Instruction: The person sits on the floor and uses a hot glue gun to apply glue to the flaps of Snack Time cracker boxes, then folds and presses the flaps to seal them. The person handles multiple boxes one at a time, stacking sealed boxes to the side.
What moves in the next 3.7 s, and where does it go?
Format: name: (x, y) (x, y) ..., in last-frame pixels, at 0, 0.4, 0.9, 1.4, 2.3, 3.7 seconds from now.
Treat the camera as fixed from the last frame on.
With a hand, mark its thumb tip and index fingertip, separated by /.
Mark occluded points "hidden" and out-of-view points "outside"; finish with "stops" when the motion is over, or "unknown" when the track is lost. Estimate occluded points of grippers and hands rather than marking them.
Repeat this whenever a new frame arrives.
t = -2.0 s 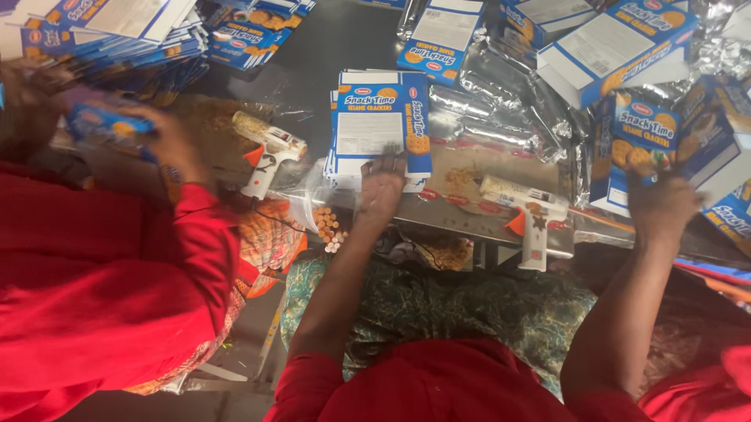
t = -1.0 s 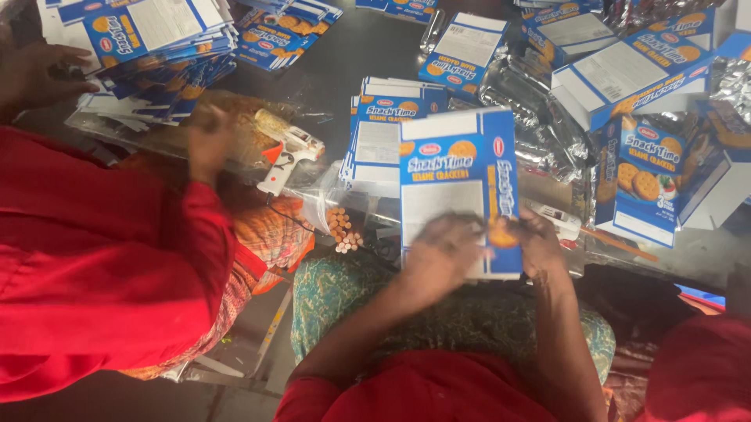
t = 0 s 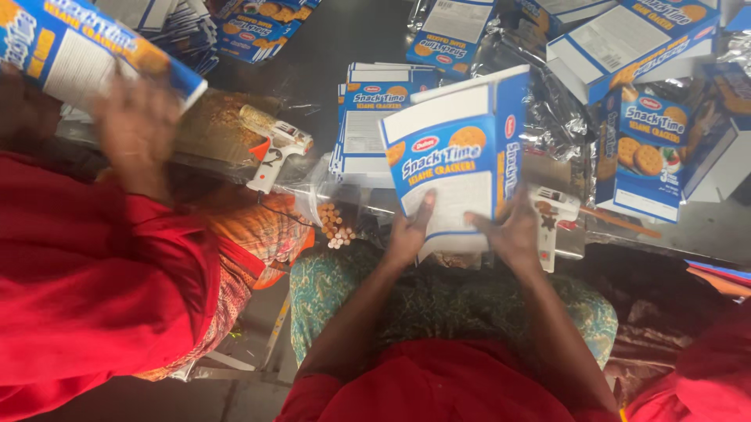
white hot glue gun: (549, 211) (549, 211) (549, 211) (549, 211) (521, 249) (535, 209)
blue Snack Time cracker box: (458, 164) (447, 221) (481, 247) (466, 229) (463, 217) (469, 252)
left hand: (433, 200)/(435, 191) (422, 192)/(407, 171) (455, 221)/(455, 216) (458, 226)/(440, 204) (468, 239)/(443, 215) (449, 238)/(447, 220)
right hand: (470, 216)/(497, 186) (476, 260)/(478, 237) (526, 223)/(520, 213) (562, 251)/(571, 234) (491, 285)/(494, 257) (497, 231)/(492, 211)

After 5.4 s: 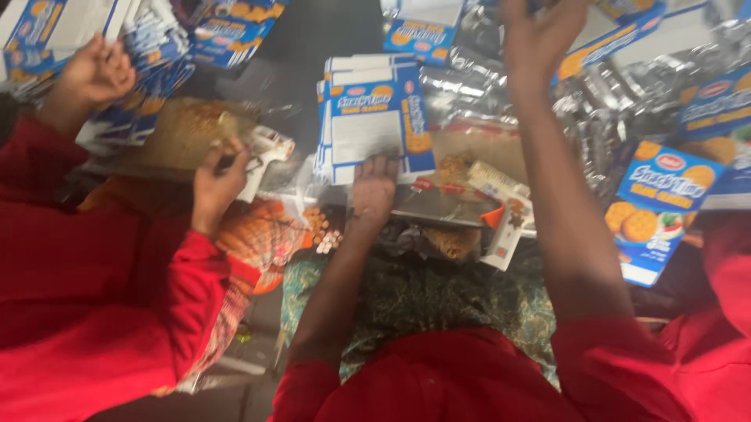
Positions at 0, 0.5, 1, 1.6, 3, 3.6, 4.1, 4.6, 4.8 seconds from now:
white hot glue gun: (507, 202) (507, 202) (507, 202) (507, 202) (507, 202) (508, 202) (509, 202) (510, 244) (502, 248)
blue Snack Time cracker box: (655, 211) (655, 211) (674, 208) outside hidden hidden hidden hidden hidden
blue Snack Time cracker box: (378, 123) (387, 121) (395, 124) (385, 127) (453, 233) (468, 243) (438, 220) (444, 216) (441, 222)
blue Snack Time cracker box: (718, 129) outside (670, 186) stops
left hand: (393, 178)/(393, 164) (391, 175)/(397, 149) (396, 173)/(403, 147) (393, 178)/(398, 151) (417, 214)/(395, 175) (454, 249)/(441, 221) (438, 221)/(413, 194) (451, 232)/(425, 205) (455, 237)/(430, 210)
right hand: (504, 18)/outside (682, 116)/(710, 104) (671, 210)/(669, 213) (745, 136)/outside (478, 247)/(488, 217) (543, 235)/(552, 215) (512, 214)/(505, 191) (495, 273)/(499, 248) (485, 272)/(493, 248)

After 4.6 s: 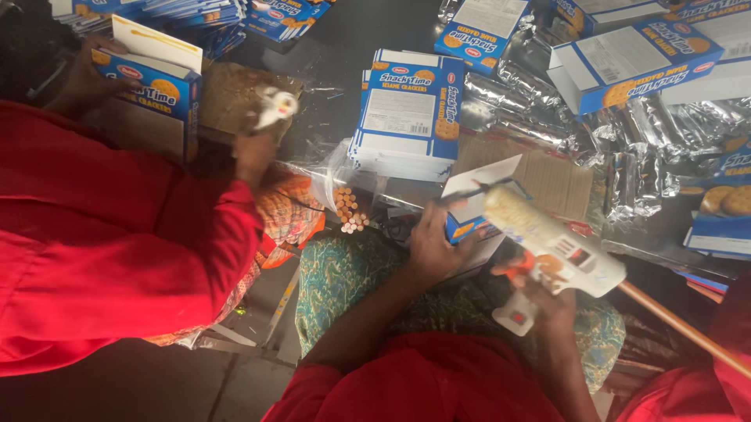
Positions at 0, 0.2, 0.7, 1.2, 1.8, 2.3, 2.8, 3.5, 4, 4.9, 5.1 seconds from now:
white hot glue gun: (552, 249) (544, 251) (555, 259) (565, 206) (577, 209) (577, 209) (577, 209) hidden hidden (565, 237) (544, 233)
blue Snack Time cracker box: (479, 217) (475, 222) (480, 218) (476, 236) (511, 240) hidden hidden hidden hidden hidden hidden
blue Snack Time cracker box: (408, 113) (408, 113) (408, 113) (408, 113) (408, 113) (423, 128) (506, 191) (507, 212) (511, 222) (482, 222) (485, 211)
left hand: (481, 234)/(458, 205) (484, 240)/(463, 210) (483, 240)/(461, 210) (463, 231)/(441, 214) (444, 199)/(473, 173) (463, 186)/(465, 178) (463, 204)/(463, 198) (501, 180)/(496, 157) (509, 233)/(499, 196) (486, 229)/(464, 197) (488, 231)/(466, 199)
right hand: (520, 281)/(526, 257) (511, 278)/(519, 256) (525, 281)/(539, 253) (548, 219)/(563, 217) (575, 231)/(575, 209) (556, 204)/(535, 195) (524, 221)/(538, 200) (588, 202)/(596, 196) (623, 221)/(656, 223) (532, 266)/(536, 236) (517, 267)/(536, 239)

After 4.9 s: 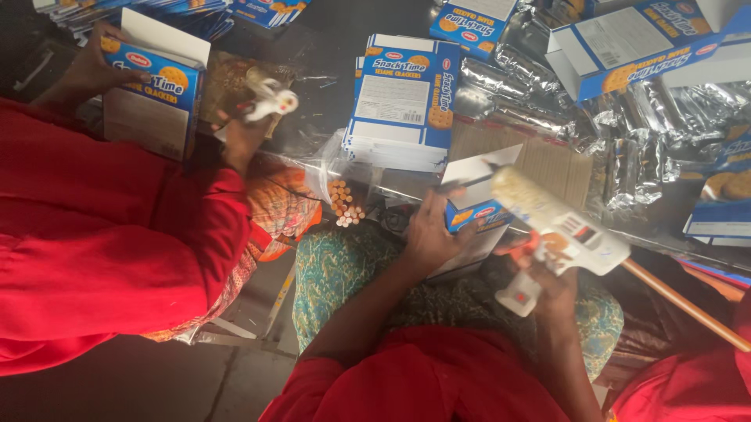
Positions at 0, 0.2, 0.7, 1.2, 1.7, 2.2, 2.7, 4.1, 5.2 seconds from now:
white hot glue gun: (559, 232) (537, 228) (548, 234) (559, 189) (570, 181) (570, 181) (570, 181) (570, 181) (537, 231)
blue Snack Time cracker box: (475, 217) (478, 206) (476, 206) (472, 226) (486, 235) hidden hidden hidden hidden
blue Snack Time cracker box: (401, 103) (401, 103) (401, 103) (401, 103) (401, 103) (409, 102) (492, 168) (500, 226) (478, 204)
left hand: (480, 223)/(458, 191) (482, 226)/(460, 193) (482, 226)/(459, 192) (462, 215)/(440, 197) (473, 223)/(496, 202) (450, 157)/(454, 138) (457, 188)/(438, 153) (486, 230)/(478, 202) (482, 223)/(461, 197)
right hand: (527, 260)/(531, 230) (511, 261)/(530, 233) (519, 267)/(529, 241) (545, 199)/(554, 197) (518, 231)/(516, 213) (643, 192)/(632, 177) (511, 207)/(520, 176) (583, 227)/(593, 217) (506, 266)/(517, 239)

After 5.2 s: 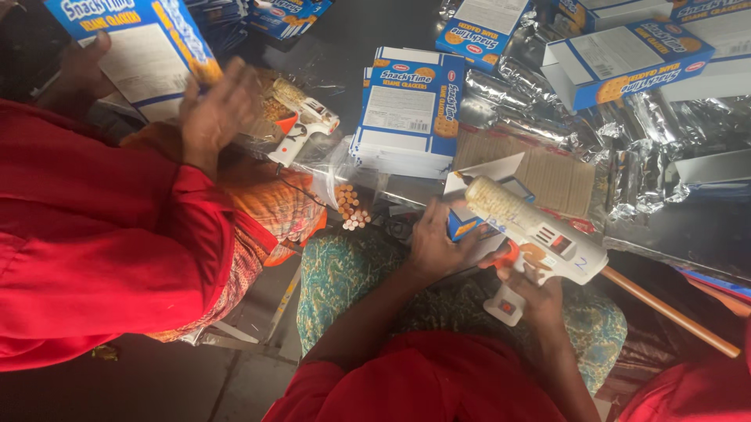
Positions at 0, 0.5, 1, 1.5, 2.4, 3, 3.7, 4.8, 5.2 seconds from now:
white hot glue gun: (536, 238) (546, 245) (566, 204) (574, 201) (574, 201) (574, 201) (574, 201) (574, 201) (570, 223)
blue Snack Time cracker box: (479, 211) (478, 211) (478, 223) (488, 239) hidden hidden hidden hidden hidden
blue Snack Time cracker box: (408, 110) (408, 110) (408, 110) (408, 110) (415, 108) (470, 173) (508, 190) (485, 221) (481, 224)
left hand: (482, 230)/(462, 204) (481, 231)/(460, 204) (469, 223)/(455, 205) (474, 228)/(477, 213) (441, 167)/(446, 147) (507, 257)/(505, 249) (476, 197)/(447, 173) (481, 222)/(467, 197) (477, 227)/(459, 194)
right hand: (507, 274)/(517, 247) (514, 277)/(524, 250) (541, 215)/(548, 207) (518, 232)/(516, 217) (547, 206)/(536, 203) (525, 215)/(513, 210) (497, 238)/(514, 209) (560, 244)/(584, 231) (564, 231)/(563, 206)

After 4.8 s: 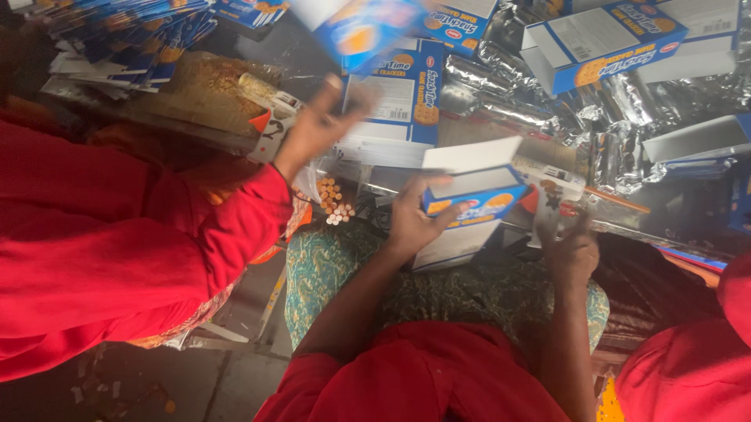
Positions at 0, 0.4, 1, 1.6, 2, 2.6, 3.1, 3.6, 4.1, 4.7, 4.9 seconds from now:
white hot glue gun: (554, 190) (553, 207) (508, 227) (537, 222) (553, 193) stops
blue Snack Time cracker box: (469, 209) (465, 211) (462, 198) (459, 205) (461, 210) (469, 230) hidden hidden hidden hidden hidden
blue Snack Time cracker box: (390, 103) (390, 103) (390, 103) (390, 103) (390, 103) (390, 103) (392, 95) (445, 161) (487, 151) (478, 209) (478, 227)
left hand: (466, 209)/(451, 185) (462, 214)/(444, 182) (462, 215)/(441, 187) (463, 215)/(444, 186) (451, 207)/(436, 189) (448, 214)/(478, 202) (431, 166)/(430, 155) (496, 226)/(497, 219) (448, 183)/(451, 187) (447, 185)/(431, 152) (460, 190)/(465, 179)
right hand: (544, 226)/(567, 212) (547, 213)/(546, 189) (479, 258)/(487, 228) (508, 249)/(521, 223) (530, 202)/(547, 199) (503, 224)/(498, 208) (613, 187)/(599, 173) (519, 200)/(493, 197) (482, 208)/(514, 181) (506, 217)/(519, 185) (529, 195)/(526, 184)

